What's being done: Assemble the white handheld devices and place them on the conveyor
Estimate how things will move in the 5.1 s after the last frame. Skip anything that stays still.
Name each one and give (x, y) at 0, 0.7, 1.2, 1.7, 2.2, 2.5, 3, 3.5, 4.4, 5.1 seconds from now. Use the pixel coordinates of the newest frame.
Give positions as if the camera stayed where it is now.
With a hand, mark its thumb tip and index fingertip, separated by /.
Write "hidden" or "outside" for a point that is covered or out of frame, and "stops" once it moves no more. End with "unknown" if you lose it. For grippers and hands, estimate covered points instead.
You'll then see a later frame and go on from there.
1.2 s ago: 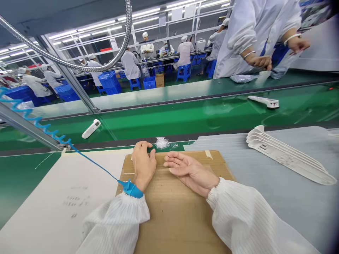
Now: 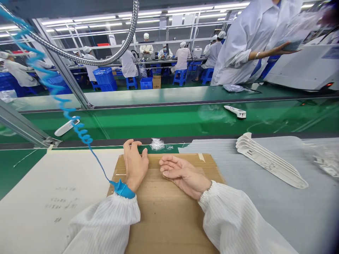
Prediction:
left hand: (144, 149)/(141, 145) (143, 150)/(142, 145) (143, 150)/(141, 145) (143, 150)/(142, 145) (143, 150)/(142, 145) (144, 150)/(142, 145) (144, 150)/(142, 145) (143, 150)/(142, 145) (141, 149)/(142, 148) (147, 128)/(147, 126)
right hand: (165, 177)/(163, 160) (164, 175)/(163, 160) (163, 174)/(163, 160) (162, 169)/(162, 160) (162, 172)/(162, 161) (163, 169)/(162, 163) (164, 178)/(163, 163) (162, 176)/(162, 162) stops

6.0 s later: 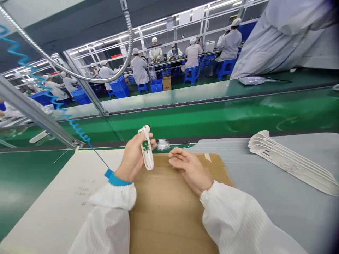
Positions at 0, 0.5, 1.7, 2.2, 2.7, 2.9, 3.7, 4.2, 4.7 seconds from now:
white handheld device body with circuit board: (146, 147) (158, 161) (139, 155) (137, 157) (141, 156) (148, 150) (158, 156) (163, 155) (159, 158)
white front cover with screen window: (294, 167) (294, 167) hidden hidden (168, 163) (169, 162) (167, 160) (171, 157) (165, 160)
left hand: (150, 132)/(151, 133) (167, 169)/(172, 158) (159, 153)/(160, 147) (154, 146)/(161, 152) (162, 155)/(160, 157) (158, 151)/(165, 152) (170, 161)/(171, 156) (178, 169)/(177, 155) (174, 168)/(168, 156)
right hand: (169, 160)/(171, 153) (172, 157)/(171, 161) unknown

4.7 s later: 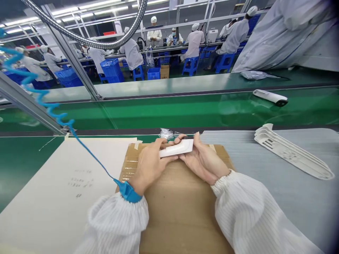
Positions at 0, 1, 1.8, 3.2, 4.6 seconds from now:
white handheld device body with circuit board: (176, 147) (172, 147) (133, 112) (68, 111) (68, 111)
white front cover with screen window: (176, 150) (171, 147) (133, 111) (68, 111) (68, 111)
left hand: (180, 159)/(174, 146) (164, 139)/(167, 157) (133, 119)/(133, 114) (152, 137)/(152, 136) (158, 143)/(159, 141)
right hand: (193, 129)/(182, 139) (188, 134)/(182, 134) (180, 142)/(179, 139) (186, 139)/(189, 135) (180, 146)/(186, 137)

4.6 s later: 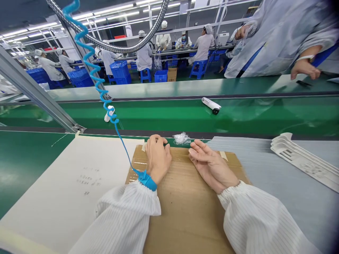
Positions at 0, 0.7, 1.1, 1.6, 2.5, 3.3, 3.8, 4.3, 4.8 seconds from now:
white handheld device body with circuit board: (211, 105) (211, 105) (211, 105) (211, 105) (211, 105) (170, 105) (166, 112) (180, 148) (180, 152)
left hand: (166, 146)/(167, 144) (166, 146)/(167, 144) (165, 145)/(167, 144) (166, 146)/(167, 144) (166, 146)/(167, 144) (166, 113)/(164, 105) (165, 113)/(158, 115) (177, 141)/(175, 139) (182, 161)/(185, 160)
right hand: (190, 151)/(196, 141) (190, 153)/(196, 142) (190, 153)/(195, 142) (190, 152)/(196, 142) (191, 152)/(195, 142) (195, 152)/(195, 142) (195, 149)/(196, 141) (186, 148)/(184, 148) (190, 151)/(189, 150)

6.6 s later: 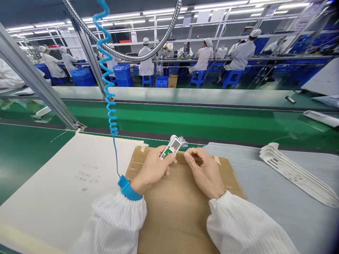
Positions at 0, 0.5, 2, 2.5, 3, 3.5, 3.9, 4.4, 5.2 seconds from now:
white handheld device body with circuit board: (171, 149) (187, 148) (146, 141) (136, 144) (145, 145) (162, 143) (184, 140) (195, 145) (186, 153)
white front cover with screen window: (299, 176) (299, 176) (299, 176) (269, 167) (243, 158) (184, 157) (185, 154) (190, 155) (177, 160)
left hand: (178, 154)/(177, 156) (186, 162)/(190, 143) (172, 146)/(170, 148) (183, 160)/(185, 151) (186, 160)/(187, 153) (182, 153)/(180, 154) (176, 150)/(178, 146) (188, 160)/(188, 149) (193, 164)/(186, 147)
right hand: (186, 152)/(186, 157) (192, 147)/(188, 150) (189, 142)/(192, 142) unknown

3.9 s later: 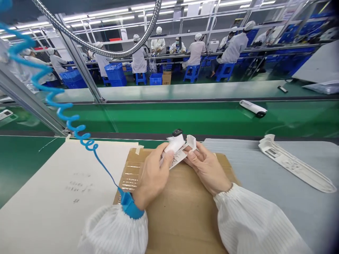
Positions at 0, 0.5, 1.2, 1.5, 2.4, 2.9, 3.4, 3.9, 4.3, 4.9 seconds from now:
white handheld device body with circuit board: (174, 145) (186, 150) (175, 162) (172, 164) (176, 151) (130, 116) (121, 118) stops
white front cover with screen window: (181, 154) (189, 156) (174, 165) (171, 167) (176, 149) (131, 115) (121, 117) stops
left hand: (172, 150)/(174, 146) (184, 161)/(184, 148) (190, 165)/(182, 147) (192, 165)/(189, 152) (166, 144)/(167, 146) (129, 124)/(129, 120) (151, 141)/(147, 134) stops
right hand: (189, 149)/(186, 138) (187, 149)/(183, 142) (188, 148)/(176, 149) (188, 150)/(178, 151) (195, 144)/(184, 142) (191, 146)/(185, 145) (185, 156)/(186, 145) (183, 158)/(186, 146) (184, 156)/(187, 146) (185, 155)/(187, 146)

